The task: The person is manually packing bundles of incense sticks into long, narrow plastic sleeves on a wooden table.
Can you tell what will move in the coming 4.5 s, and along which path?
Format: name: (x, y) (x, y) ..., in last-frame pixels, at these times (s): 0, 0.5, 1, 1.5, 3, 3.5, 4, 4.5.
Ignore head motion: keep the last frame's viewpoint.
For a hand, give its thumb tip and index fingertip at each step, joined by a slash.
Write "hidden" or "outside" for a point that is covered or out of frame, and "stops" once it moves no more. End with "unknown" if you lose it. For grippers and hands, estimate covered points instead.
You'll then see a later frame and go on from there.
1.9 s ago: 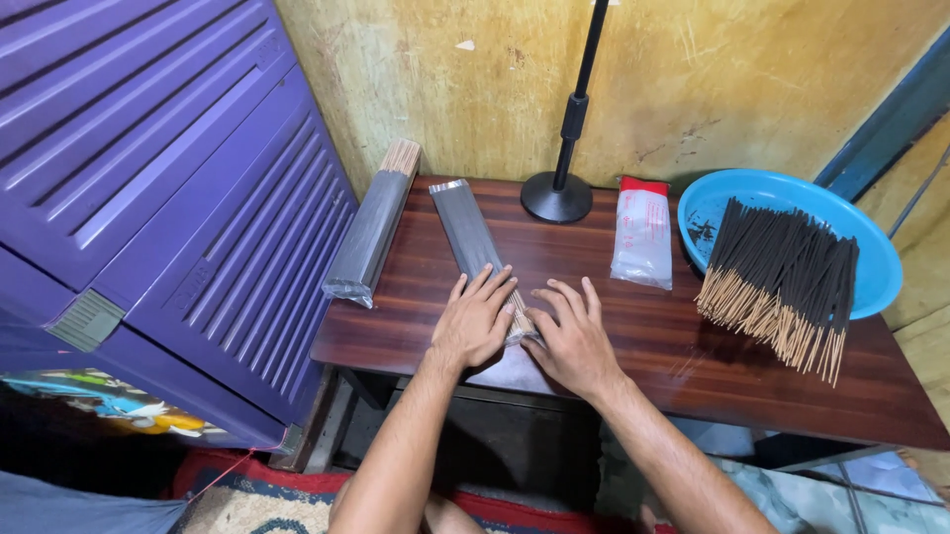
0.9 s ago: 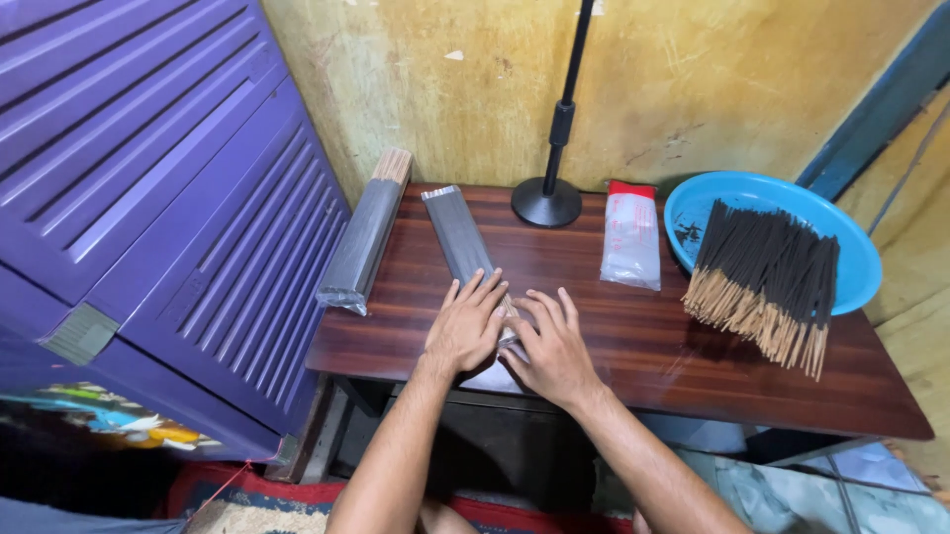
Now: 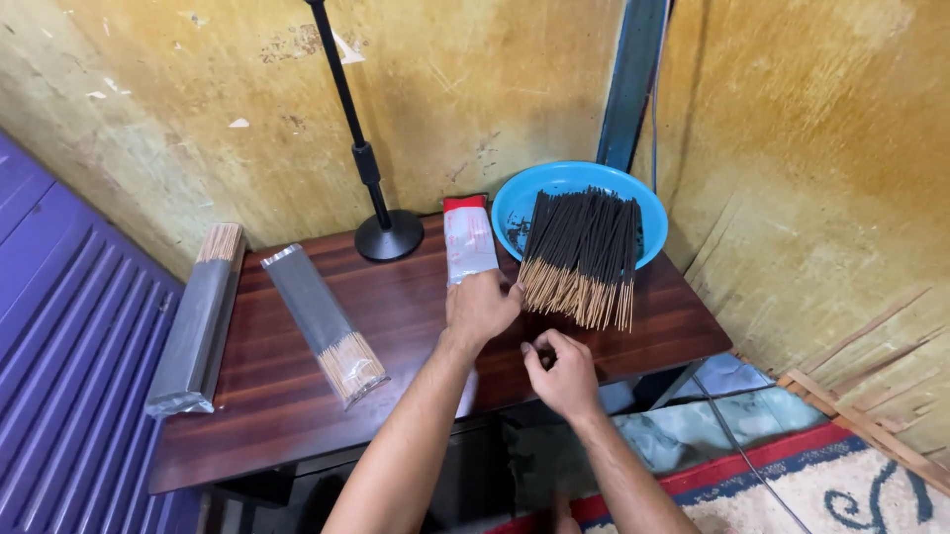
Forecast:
single incense stick: hidden (525, 252) (487, 289) (340, 360) (393, 453) (432, 474) (428, 485) (410, 493)
left hand: (517, 290)/(505, 289) (508, 285)/(495, 292) (450, 345)/(438, 351) (329, 395)/(329, 389) (314, 391)/(322, 390) (341, 427)/(325, 408) (332, 414)/(316, 409) (346, 425)/(328, 423)
right hand: (527, 351)/(533, 356) (524, 352)/(531, 354) (472, 337)/(465, 335) (379, 419)/(378, 410) (367, 451)/(365, 440) (395, 440)/(396, 430) (389, 459)/(390, 449) (362, 445)/(363, 436)

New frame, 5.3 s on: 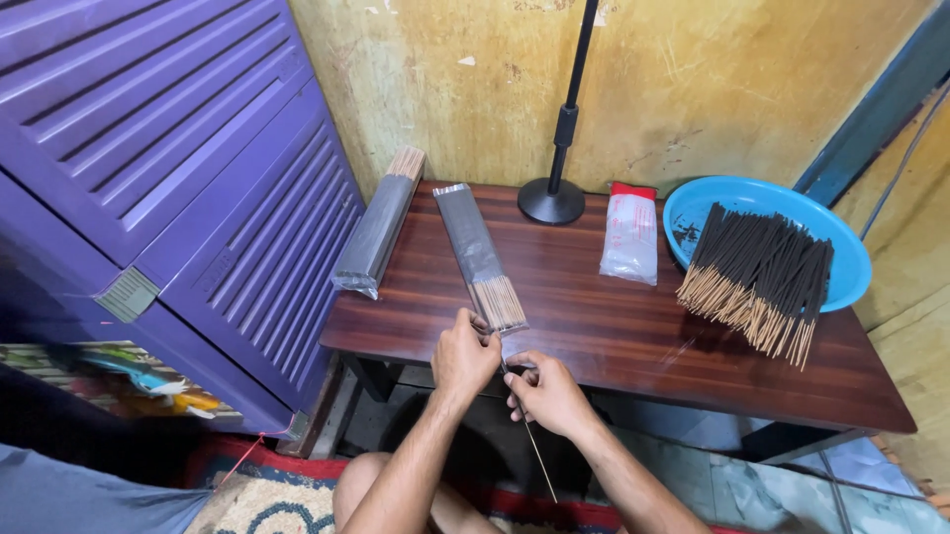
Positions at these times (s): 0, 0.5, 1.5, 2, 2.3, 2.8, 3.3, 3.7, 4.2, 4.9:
single incense stick: (518, 405) (511, 372) (490, 331) (482, 310) (474, 290) (473, 288) (471, 290) (468, 279) hidden hidden
left hand: (495, 339)/(483, 335) (481, 316)/(470, 314) (484, 293)/(474, 267) stops
right hand: (511, 378)/(510, 367) (511, 364)/(508, 353) (499, 353)/(504, 342) (503, 360)/(506, 351) (489, 333)/(498, 324) (500, 353)/(497, 345) (502, 380)/(491, 357) (504, 358)/(502, 333) (493, 340)/(504, 306) (495, 343)/(507, 304)

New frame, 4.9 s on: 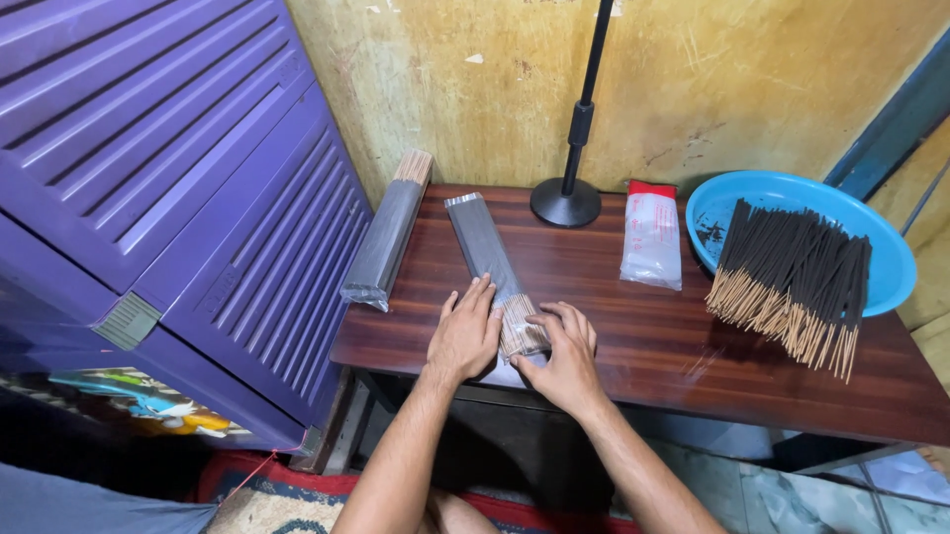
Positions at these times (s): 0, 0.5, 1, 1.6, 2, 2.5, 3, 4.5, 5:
single incense stick: hidden hidden hidden hidden hidden hidden (743, 263) (501, 324) (565, 363)
left hand: (498, 312)/(491, 289) (498, 318)/(492, 289) (498, 319)/(491, 290) (500, 321)/(493, 289) (509, 310)/(497, 290) (708, 297)/(687, 298) (711, 292)/(691, 296) (490, 319)/(500, 306) (507, 325)/(507, 313)
right hand: (515, 363)/(527, 322) (516, 362)/(527, 322) (527, 361)/(529, 325) (528, 357)/(533, 328) (654, 352)/(660, 375) (712, 352)/(715, 381) (711, 357)/(717, 384) (598, 398)/(581, 396) (585, 386)/(581, 383)

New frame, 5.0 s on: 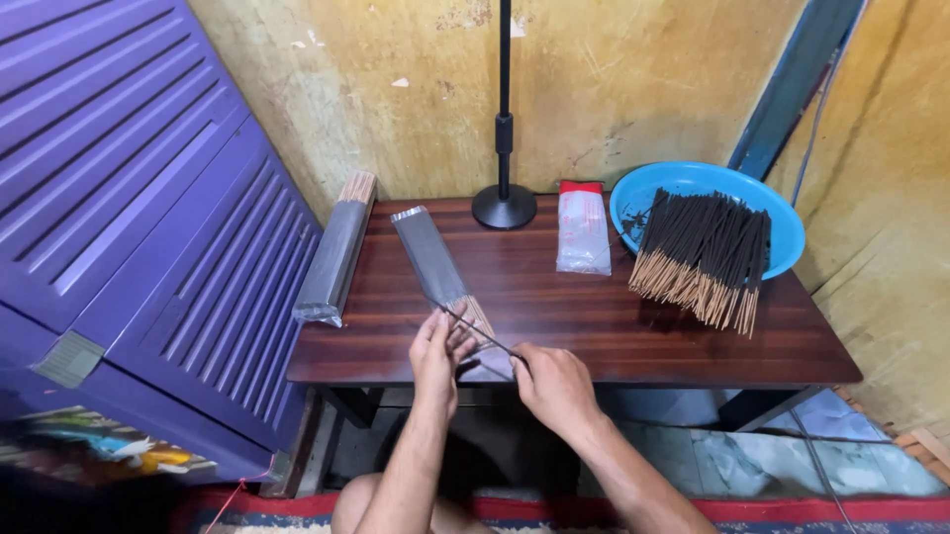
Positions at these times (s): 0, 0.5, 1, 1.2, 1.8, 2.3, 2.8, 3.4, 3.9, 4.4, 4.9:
single incense stick: (502, 347) (500, 368) (519, 386) (519, 389) (516, 411) (504, 431) (512, 437) (501, 414) (481, 403) (467, 387) (462, 383)
left hand: (445, 319)/(448, 309) (454, 325)/(457, 316) (465, 343)/(438, 316) (459, 361)/(430, 312) (444, 341)/(439, 337) (454, 348)/(439, 354) (462, 357)/(451, 374) (454, 355)/(448, 369) (417, 320)/(412, 296) (428, 317)/(420, 288) (435, 316)/(431, 287)
right hand: (518, 364)/(516, 363) (507, 378)/(502, 366) (507, 379)/(502, 369) (509, 382)/(505, 374) (508, 400)/(503, 404) (474, 389)/(473, 388) (477, 393)/(471, 384) (482, 392)/(475, 378) (476, 391)/(470, 379) (463, 374)/(460, 362) (468, 400)/(468, 385)

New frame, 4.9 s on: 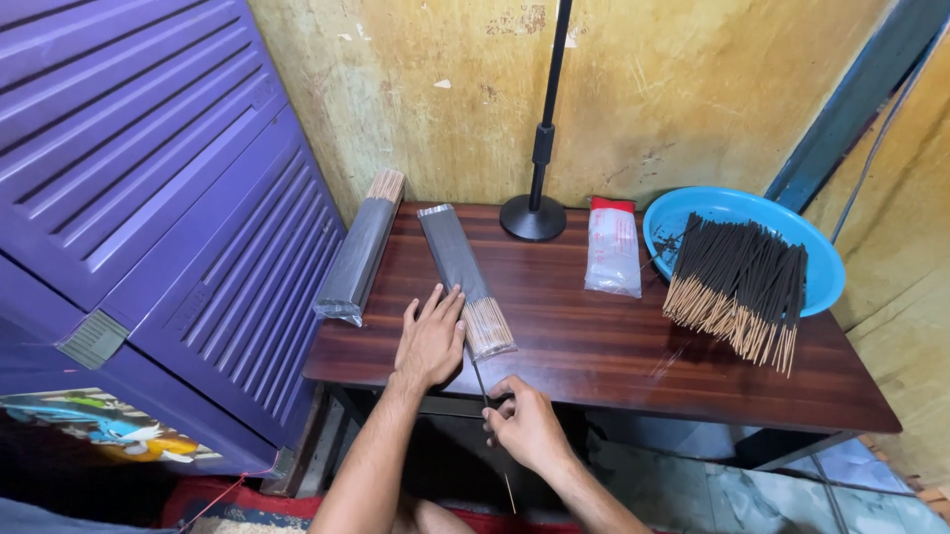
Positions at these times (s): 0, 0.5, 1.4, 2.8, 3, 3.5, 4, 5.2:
single incense stick: (484, 396) (483, 387) (480, 359) (472, 325) (466, 312) hidden hidden hidden
right hand: (489, 414)/(490, 398) (490, 405)/(492, 394) (509, 423)/(514, 435) (493, 385)/(495, 398) (487, 373)/(491, 377) (483, 372)/(491, 373) (487, 377)/(491, 361) (486, 367)/(499, 355)

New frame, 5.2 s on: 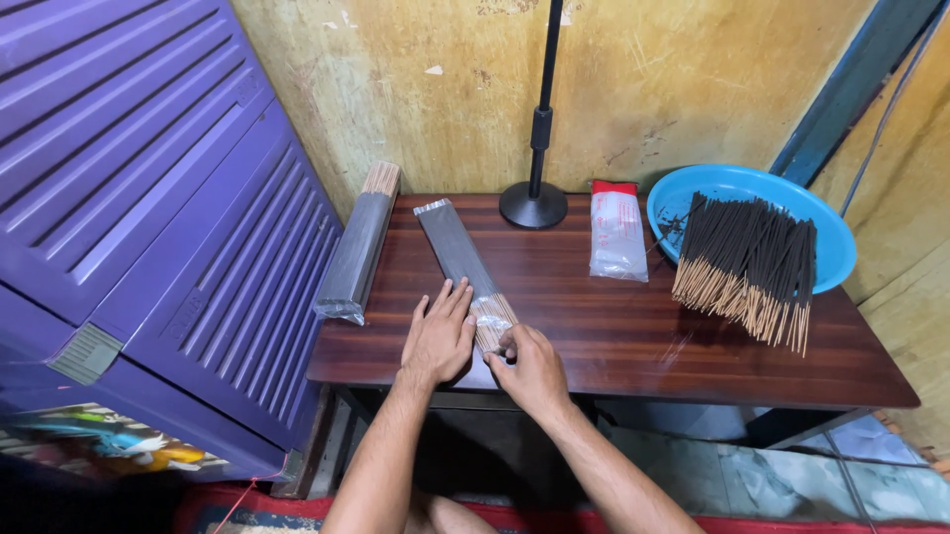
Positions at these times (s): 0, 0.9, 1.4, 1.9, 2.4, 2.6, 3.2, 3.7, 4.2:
single incense stick: (655, 245) (655, 245) (655, 245) (655, 245) (655, 245) (664, 258) (639, 289) (528, 306) (512, 376)
left hand: (471, 317)/(469, 289) (462, 332)/(467, 290) (463, 324)/(467, 291) (480, 313)/(471, 290) (625, 277)/(605, 277) (632, 274)/(616, 282) (605, 348)/(592, 351) (517, 331)/(510, 322) (475, 329)/(480, 325)
right hand: (491, 361)/(504, 348) (490, 360)/(506, 349) (490, 362)/(506, 351) (611, 346)/(623, 360) (663, 344)/(674, 363) (662, 346)/(675, 364) (620, 332)/(617, 333) (557, 378)/(547, 371) (535, 405)/(532, 390)

